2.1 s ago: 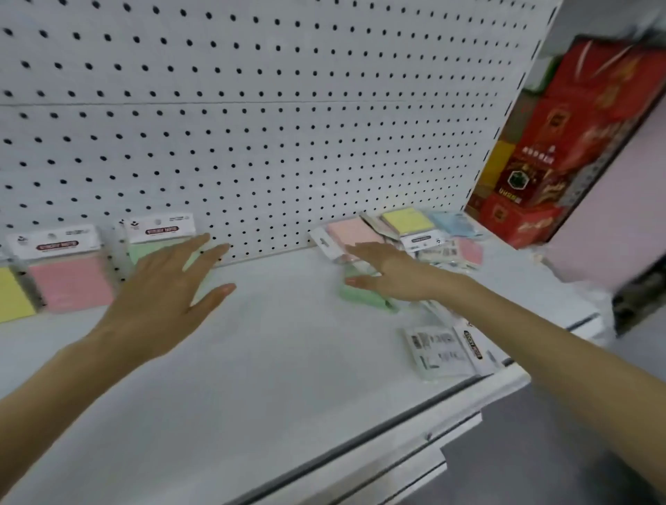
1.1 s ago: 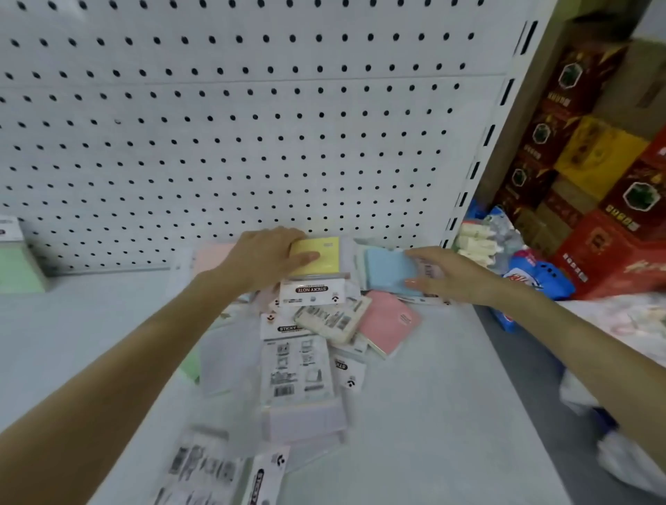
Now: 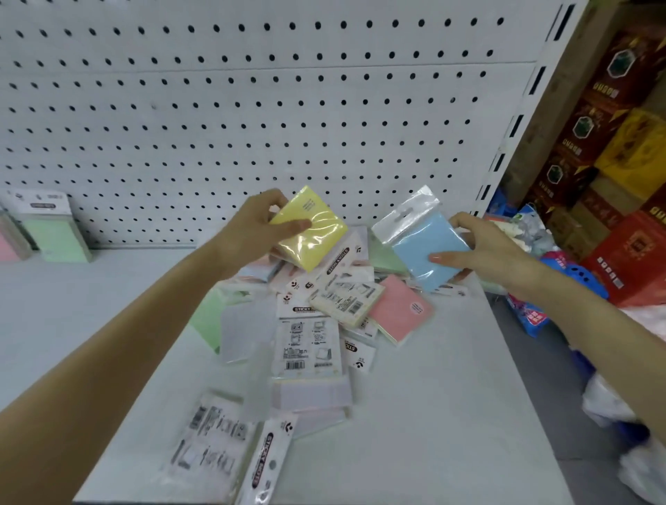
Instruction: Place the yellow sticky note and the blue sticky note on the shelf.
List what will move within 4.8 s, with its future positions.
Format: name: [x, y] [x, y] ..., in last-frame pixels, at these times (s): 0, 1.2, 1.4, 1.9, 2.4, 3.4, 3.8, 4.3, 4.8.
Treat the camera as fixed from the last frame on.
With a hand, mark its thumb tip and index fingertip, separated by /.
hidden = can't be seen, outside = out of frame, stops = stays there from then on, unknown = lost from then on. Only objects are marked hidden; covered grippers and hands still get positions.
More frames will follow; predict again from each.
yellow sticky note pack: [310, 229] outside outside outside outside outside outside outside outside
blue sticky note pack: [427, 246] outside outside outside outside outside outside outside outside
left hand: [308, 223]/[291, 220] outside outside outside outside outside outside outside outside
right hand: [429, 259]/[437, 240] outside outside outside outside outside outside outside outside

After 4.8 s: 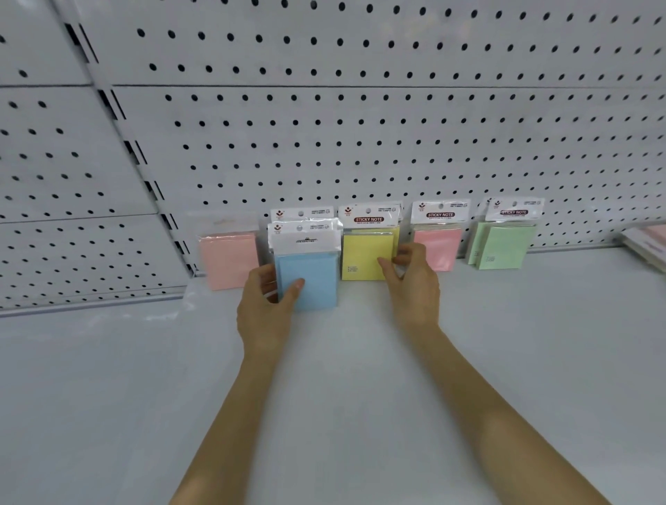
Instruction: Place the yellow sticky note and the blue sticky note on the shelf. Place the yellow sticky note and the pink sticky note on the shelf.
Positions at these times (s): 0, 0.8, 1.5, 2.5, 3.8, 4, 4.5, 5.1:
left hand: [299, 278]/[277, 266] [300, 278]/[278, 266] [299, 278]/[279, 267] [640, 332]/[560, 260] outside outside outside outside
right hand: [383, 257]/[400, 248] [378, 261]/[390, 264] [392, 257]/[407, 257] outside outside outside outside outside

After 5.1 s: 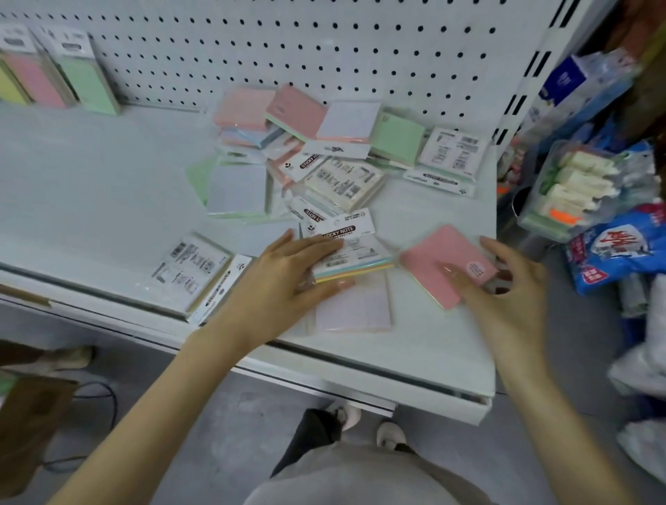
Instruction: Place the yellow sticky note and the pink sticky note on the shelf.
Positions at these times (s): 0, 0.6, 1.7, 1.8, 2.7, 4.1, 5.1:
yellow sticky note pack: [349, 253] [328, 194] outside outside outside outside outside
pink sticky note pack: [447, 264] [498, 276] outside outside outside outside [22, 103]
left hand: [352, 277]/[344, 242] [311, 203]/[307, 212] outside outside outside outside outside
right hand: [449, 266]/[484, 232] [491, 271]/[501, 260] outside outside outside outside [19, 99]/[25, 67]

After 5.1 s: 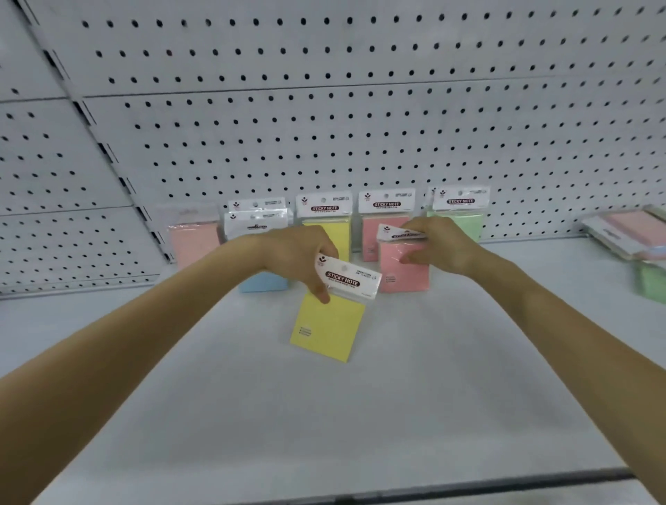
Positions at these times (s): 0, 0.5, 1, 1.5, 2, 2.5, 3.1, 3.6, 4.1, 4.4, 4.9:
yellow sticky note pack: [330, 321] [328, 245] stops
pink sticky note pack: [403, 263] [386, 244] [386, 241] [391, 242] stops
left hand: [329, 303]/[325, 284] [321, 225]/[316, 212] [321, 231]/[321, 192] [325, 240]/[324, 190] [481, 248]/[456, 202] outside outside outside outside outside outside
right hand: [402, 260]/[394, 227] [391, 240]/[382, 219] [388, 240]/[387, 206] [402, 239]/[402, 190] [573, 260]/[559, 232] outside outside outside outside outside outside

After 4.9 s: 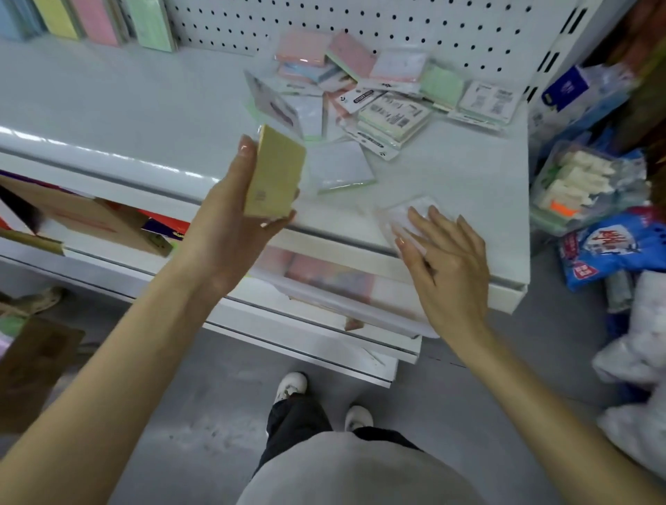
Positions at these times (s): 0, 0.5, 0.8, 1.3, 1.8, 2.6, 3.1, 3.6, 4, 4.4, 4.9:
yellow sticky note pack: [275, 173] [209, 172] [75, 114] outside outside outside outside outside outside outside [56, 27]
pale pink sticky note pack: [413, 223] [258, 180] [140, 128] [44, 89] outside outside outside outside outside stops
left hand: [250, 145]/[291, 157] [168, 135]/[229, 149] [48, 91]/[92, 101] outside/[4, 73] outside outside outside outside outside outside outside
right hand: [403, 237]/[395, 222] [307, 127]/[280, 138] [167, 79]/[168, 95] [49, 79]/[56, 72] outside outside outside outside outside outside [42, 16]/[45, 3]

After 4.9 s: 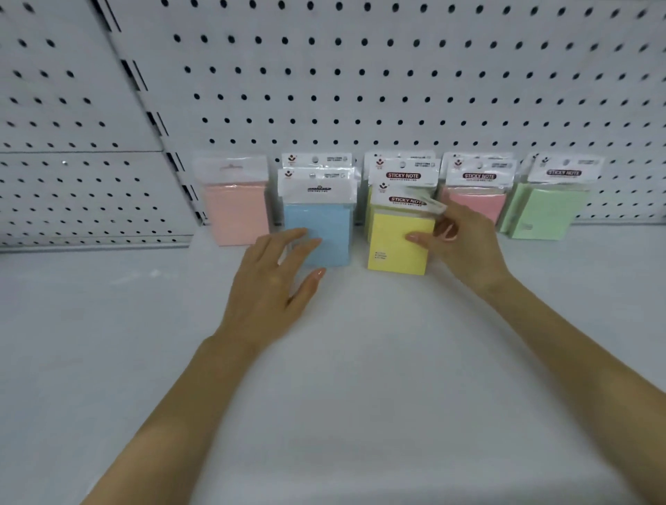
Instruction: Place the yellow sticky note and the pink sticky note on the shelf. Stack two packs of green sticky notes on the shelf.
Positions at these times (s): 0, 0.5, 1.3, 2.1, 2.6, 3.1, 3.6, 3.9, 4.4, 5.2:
yellow sticky note pack: [400, 239] [399, 220] [387, 221] stops
left hand: [315, 264]/[313, 240] [322, 265]/[317, 246] [472, 295]/[459, 252] outside outside outside outside outside outside outside
right hand: [406, 235]/[419, 219] [408, 223]/[434, 172] [596, 308]/[587, 260] outside outside outside outside outside outside outside

